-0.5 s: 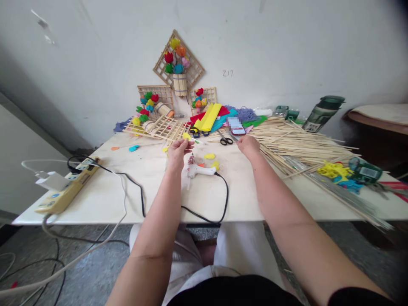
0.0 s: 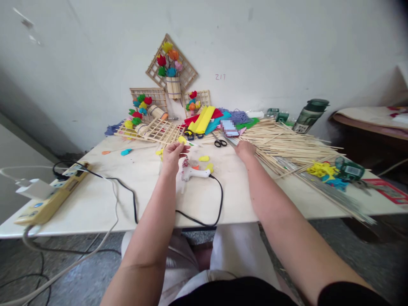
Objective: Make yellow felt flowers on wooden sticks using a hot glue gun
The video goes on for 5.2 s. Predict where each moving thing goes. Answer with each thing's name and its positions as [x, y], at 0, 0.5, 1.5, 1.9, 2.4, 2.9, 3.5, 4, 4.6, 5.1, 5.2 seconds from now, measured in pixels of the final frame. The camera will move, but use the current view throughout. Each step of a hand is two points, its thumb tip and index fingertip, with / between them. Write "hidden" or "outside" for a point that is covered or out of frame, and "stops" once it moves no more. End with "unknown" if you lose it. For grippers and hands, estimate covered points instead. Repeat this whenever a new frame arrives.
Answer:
yellow felt flower on a wooden stick: [182, 140] [183, 141] [189, 140] stops
left hand: [185, 142]/[184, 146] [186, 143]/[185, 147] [191, 142]/[190, 147] [193, 142]/[192, 147] stops
right hand: [235, 147]/[238, 146] [237, 147]/[236, 146] [223, 132]/[234, 129] [221, 131]/[233, 126] [219, 128]/[232, 124] [220, 128]/[233, 123] [229, 124]/[233, 125] [236, 146]/[236, 144] [238, 147]/[238, 144] unknown

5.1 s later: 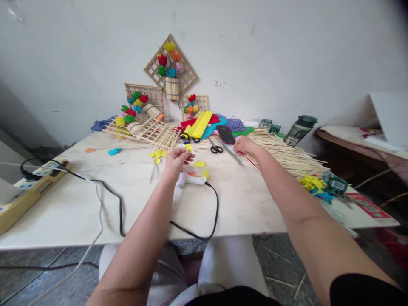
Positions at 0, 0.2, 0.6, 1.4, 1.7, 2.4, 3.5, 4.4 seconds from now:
yellow felt flower on a wooden stick: [189, 148] [190, 147] [195, 149] [208, 163] [209, 166] [209, 163] [193, 150] [183, 148]
left hand: [193, 150]/[191, 154] [194, 149]/[192, 152] [198, 153]/[196, 154] [208, 167]/[206, 169] [210, 170]/[207, 172] [209, 167]/[207, 168] [194, 152]/[193, 154] [187, 149]/[183, 151]

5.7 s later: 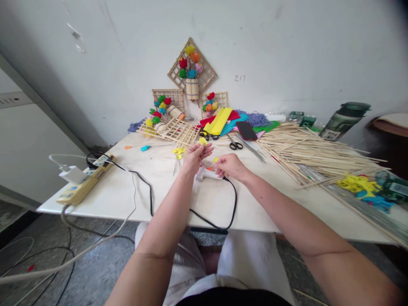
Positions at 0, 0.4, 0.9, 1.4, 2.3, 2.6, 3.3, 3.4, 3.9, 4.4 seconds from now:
yellow felt flower on a wooden stick: [203, 142] [203, 142] [202, 142] [219, 153] [221, 153] [209, 142] [184, 136] [182, 136] [199, 143] [200, 144]
white hot glue gun: [207, 173] [207, 173] [207, 173] [207, 173] [207, 173] [207, 173] [206, 168] [209, 163] [228, 139] [226, 142]
left hand: [206, 144]/[205, 147] [206, 143]/[205, 146] [208, 144]/[206, 146] [222, 156]/[221, 157] [226, 155]/[221, 160] [213, 146]/[209, 151] [189, 138]/[186, 142] [187, 138]/[185, 142] [202, 146]/[200, 148] [204, 147]/[201, 150]
right hand: [216, 168]/[216, 171] [215, 168]/[216, 171] [213, 160]/[217, 165] [220, 148]/[219, 152] [221, 148]/[222, 151] [215, 153]/[217, 157] [212, 172]/[210, 166] [215, 167]/[214, 162] [220, 151]/[221, 154] [218, 150]/[222, 160]

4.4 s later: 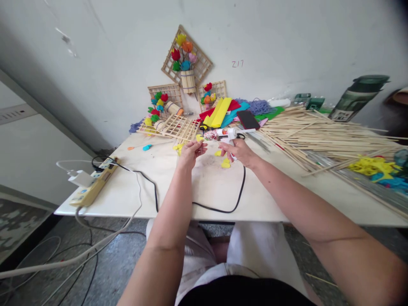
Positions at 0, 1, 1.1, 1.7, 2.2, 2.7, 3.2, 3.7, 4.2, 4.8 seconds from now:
yellow felt flower on a wooden stick: [200, 139] [200, 138] [200, 138] [201, 139] [199, 138] [188, 134] [187, 133] [194, 134] [202, 134] [204, 133]
white hot glue gun: [224, 134] [225, 135] [225, 135] [225, 134] [225, 135] [220, 144] [207, 162] [210, 163] stops
left hand: [203, 141]/[201, 144] [205, 140]/[202, 144] [205, 140]/[202, 143] [205, 141]/[204, 143] [203, 140]/[200, 144] [192, 135]/[191, 138] [192, 134]/[190, 137] [198, 135]/[197, 138] [206, 137]/[205, 138] [208, 137]/[206, 138]
right hand: [218, 143]/[223, 153] [217, 144]/[225, 154] [217, 144]/[225, 153] [217, 143]/[225, 151] [217, 144]/[226, 154] [215, 152]/[221, 147] [209, 165]/[211, 161] [211, 159]/[211, 159] [204, 157]/[206, 161] [205, 157]/[208, 162]

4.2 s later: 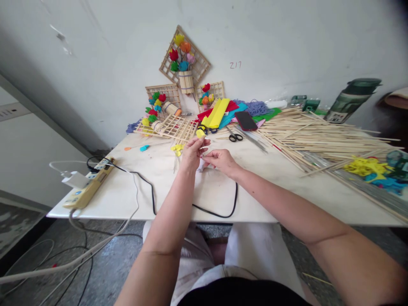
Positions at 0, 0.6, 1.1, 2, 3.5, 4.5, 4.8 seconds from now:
yellow felt flower on a wooden stick: [200, 134] [202, 133] [199, 134] [199, 134] [200, 134] [211, 141] [213, 143]
left hand: [204, 137]/[203, 139] [206, 138]/[204, 139] [205, 137]/[202, 138] [204, 139]/[202, 140] [204, 139]/[202, 140] [213, 146]/[210, 148] [216, 149]/[214, 150]
right hand: [202, 158]/[204, 162] [203, 157]/[206, 163] [248, 135]/[248, 136] [259, 141]/[259, 141] [233, 140]/[238, 142] [219, 145]/[217, 147] [219, 142]/[216, 141]

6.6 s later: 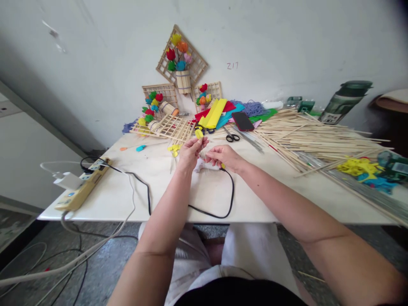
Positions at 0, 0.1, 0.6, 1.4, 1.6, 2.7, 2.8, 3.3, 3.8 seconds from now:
yellow felt flower on a wooden stick: [199, 134] [199, 134] [195, 134] [195, 135] [195, 135] [181, 134] [179, 133] [170, 135] [190, 136]
white hot glue gun: [205, 165] [205, 165] [205, 165] [205, 165] [205, 165] [203, 164] [203, 163] [220, 136] [226, 128]
left hand: [204, 140]/[202, 139] [203, 139]/[202, 139] [199, 140]/[198, 139] [198, 139]/[198, 139] [199, 139]/[199, 139] [185, 136]/[184, 136] [183, 136]/[183, 136] [175, 138]/[175, 136] [193, 140]/[192, 141]
right hand: [204, 154]/[208, 159] [203, 158]/[206, 161] [206, 157]/[209, 159] [207, 160]/[209, 162] [207, 160]/[209, 163] [215, 170]/[209, 162] [214, 169]/[209, 161] [221, 146]/[223, 138] [216, 142]/[219, 141]

